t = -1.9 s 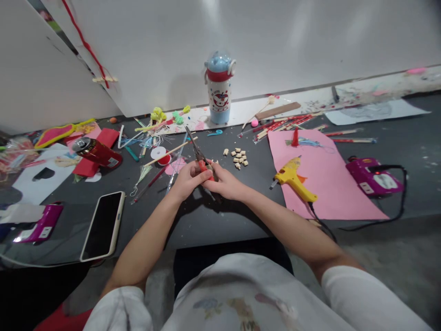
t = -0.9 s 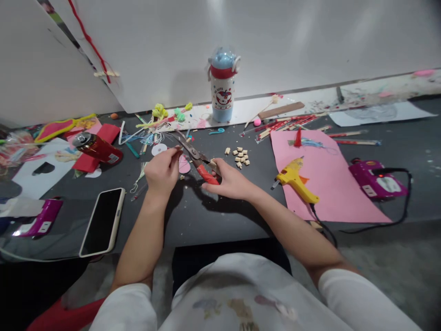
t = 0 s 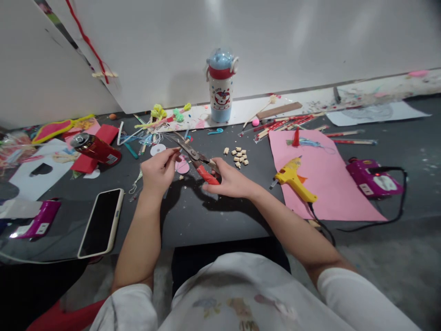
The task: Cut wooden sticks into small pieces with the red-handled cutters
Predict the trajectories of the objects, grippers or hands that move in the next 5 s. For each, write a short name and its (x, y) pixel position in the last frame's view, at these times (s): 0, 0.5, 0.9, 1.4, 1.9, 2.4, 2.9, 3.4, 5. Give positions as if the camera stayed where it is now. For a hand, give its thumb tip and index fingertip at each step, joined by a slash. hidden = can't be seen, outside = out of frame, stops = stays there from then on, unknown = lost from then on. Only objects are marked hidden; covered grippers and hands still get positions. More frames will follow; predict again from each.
red-handled cutters: (197, 163) (198, 163) (204, 158) (202, 160) (202, 159) (202, 162) (207, 152) (208, 152) (204, 165)
long thin wooden stick: (175, 153) (175, 153) (176, 146) (166, 150) (165, 148) (164, 153) (178, 151) (181, 156) (168, 146)
left hand: (177, 156)/(180, 150) (178, 156)/(181, 151) (186, 159)/(184, 153) (213, 169)/(212, 161) (213, 169)/(211, 161) (180, 157)/(181, 144) (181, 151)/(183, 149) (186, 152)/(191, 154) (170, 146)/(177, 146)
right hand: (203, 188)/(206, 165) (203, 188)/(207, 168) (202, 177)/(212, 174) (201, 180)/(200, 174) unknown

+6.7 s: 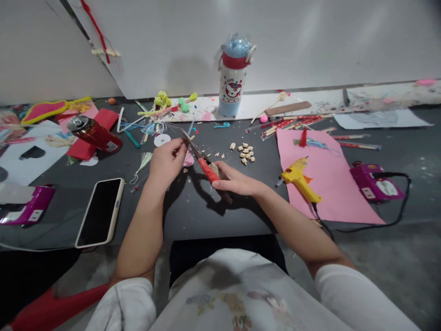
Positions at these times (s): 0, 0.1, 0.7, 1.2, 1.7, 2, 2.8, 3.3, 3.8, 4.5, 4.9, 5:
red-handled cutters: hidden hidden (204, 163) (209, 152) (210, 155) (210, 155) (206, 158) (207, 160) (210, 156) (211, 152) stops
long thin wooden stick: (180, 146) (180, 146) (181, 147) (175, 137) (183, 135) (185, 135) (184, 143) (185, 145) (185, 140) (185, 134) stops
left hand: (186, 146)/(187, 151) (186, 145)/(187, 151) (186, 145)/(187, 151) (215, 158)/(210, 154) (220, 171)/(217, 154) (221, 172)/(217, 157) (185, 149)/(188, 141) (185, 150)/(191, 145) (190, 148)/(189, 139) (224, 167)/(221, 157) (224, 166)/(221, 157) (221, 162)/(218, 153)

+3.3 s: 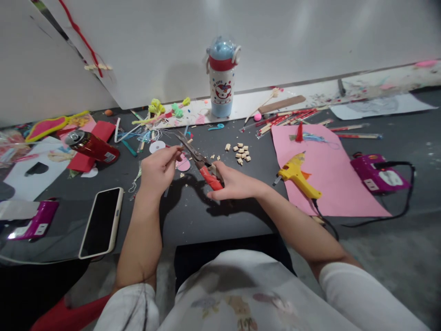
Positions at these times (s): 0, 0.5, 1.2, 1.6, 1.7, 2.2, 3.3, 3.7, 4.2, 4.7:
red-handled cutters: (201, 164) (203, 160) (204, 156) (204, 156) (204, 156) (200, 161) (199, 166) (199, 167) (206, 155) (203, 157)
long thin wooden stick: (177, 151) (177, 146) (176, 140) (175, 140) (175, 140) (174, 145) (175, 152) (176, 151) (174, 140) (172, 145)
left hand: (177, 156)/(183, 150) (182, 153)/(180, 144) (217, 170)/(215, 160) (217, 168)/(215, 160) (214, 165)/(212, 156) (180, 152)/(177, 144) (179, 155)/(181, 151) (181, 155)/(183, 150) (211, 166)/(208, 158) (214, 169)/(213, 159)
right hand: (208, 197)/(212, 176) (204, 186)/(212, 175) (204, 183)/(203, 165) (204, 181)/(204, 167) (203, 181)/(205, 169) (205, 188)/(213, 173) (205, 194)/(210, 175) (203, 192)/(210, 180) (204, 177)/(206, 169) (202, 183)/(201, 155)

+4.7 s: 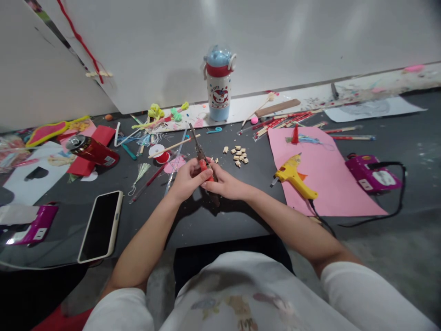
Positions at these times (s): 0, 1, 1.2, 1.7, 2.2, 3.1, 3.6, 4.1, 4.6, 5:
left hand: (212, 171)/(211, 162) (212, 170)/(211, 162) (212, 170)/(211, 162) (212, 170)/(211, 162) (212, 170)/(211, 162) (214, 172)/(212, 162) (216, 175)/(213, 161) (216, 177)/(213, 161) stops
right hand: (201, 185)/(200, 158) (201, 184)/(201, 156) (201, 183)/(201, 157) (200, 184)/(202, 158) (200, 184)/(202, 158) (200, 185)/(201, 158) (200, 187)/(202, 165) (200, 192)/(202, 170) (203, 191)/(203, 164) (203, 190)/(203, 162)

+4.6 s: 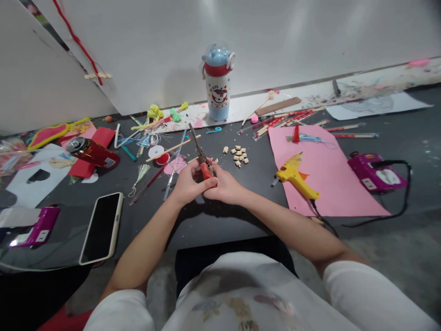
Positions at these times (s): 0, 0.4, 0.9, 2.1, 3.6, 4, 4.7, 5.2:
red-handled cutters: (203, 160) (202, 160) (207, 155) outside (201, 170) (199, 174) (200, 170) (199, 165)
long thin wooden stick: (172, 149) (171, 150) (170, 149) hidden (176, 154) (175, 162) (175, 153) (172, 150)
left hand: (218, 181)/(212, 162) (218, 180)/(212, 161) (212, 174)/(213, 162) outside/(144, 317) (176, 162)/(179, 156) (176, 165)/(180, 170) (180, 163)/(177, 166) (221, 178)/(212, 163)
right hand: (203, 192)/(202, 164) (203, 191)/(203, 163) (209, 181)/(211, 175) outside/(360, 291) (206, 203)/(212, 182) (206, 204)/(207, 182) (199, 194)/(208, 184) (200, 198)/(199, 173)

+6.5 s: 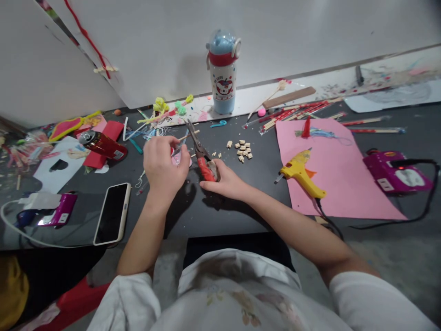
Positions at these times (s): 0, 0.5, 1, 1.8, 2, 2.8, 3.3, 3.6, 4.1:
red-handled cutters: (203, 158) (196, 166) (196, 169) (208, 159) (212, 156) (208, 157) (208, 156) (207, 154) (195, 164)
long thin wooden stick: (176, 142) (177, 151) (176, 154) (178, 138) (185, 132) (181, 136) (179, 135) (174, 135) (173, 152)
left hand: (184, 148)/(179, 143) (177, 153)/(180, 148) (174, 156)/(180, 152) (201, 165)/(200, 159) (213, 171)/(211, 155) (214, 171)/(217, 159) (214, 170)/(217, 159) (199, 165)/(199, 148) (175, 155)/(177, 148)
right hand: (199, 184)/(208, 170) (199, 194)/(204, 175) (200, 198)/(204, 176) (202, 179)/(208, 171) (203, 177)/(209, 167) (204, 182)/(207, 170) (204, 181)/(206, 169) (202, 181)/(208, 165) (203, 194)/(204, 168)

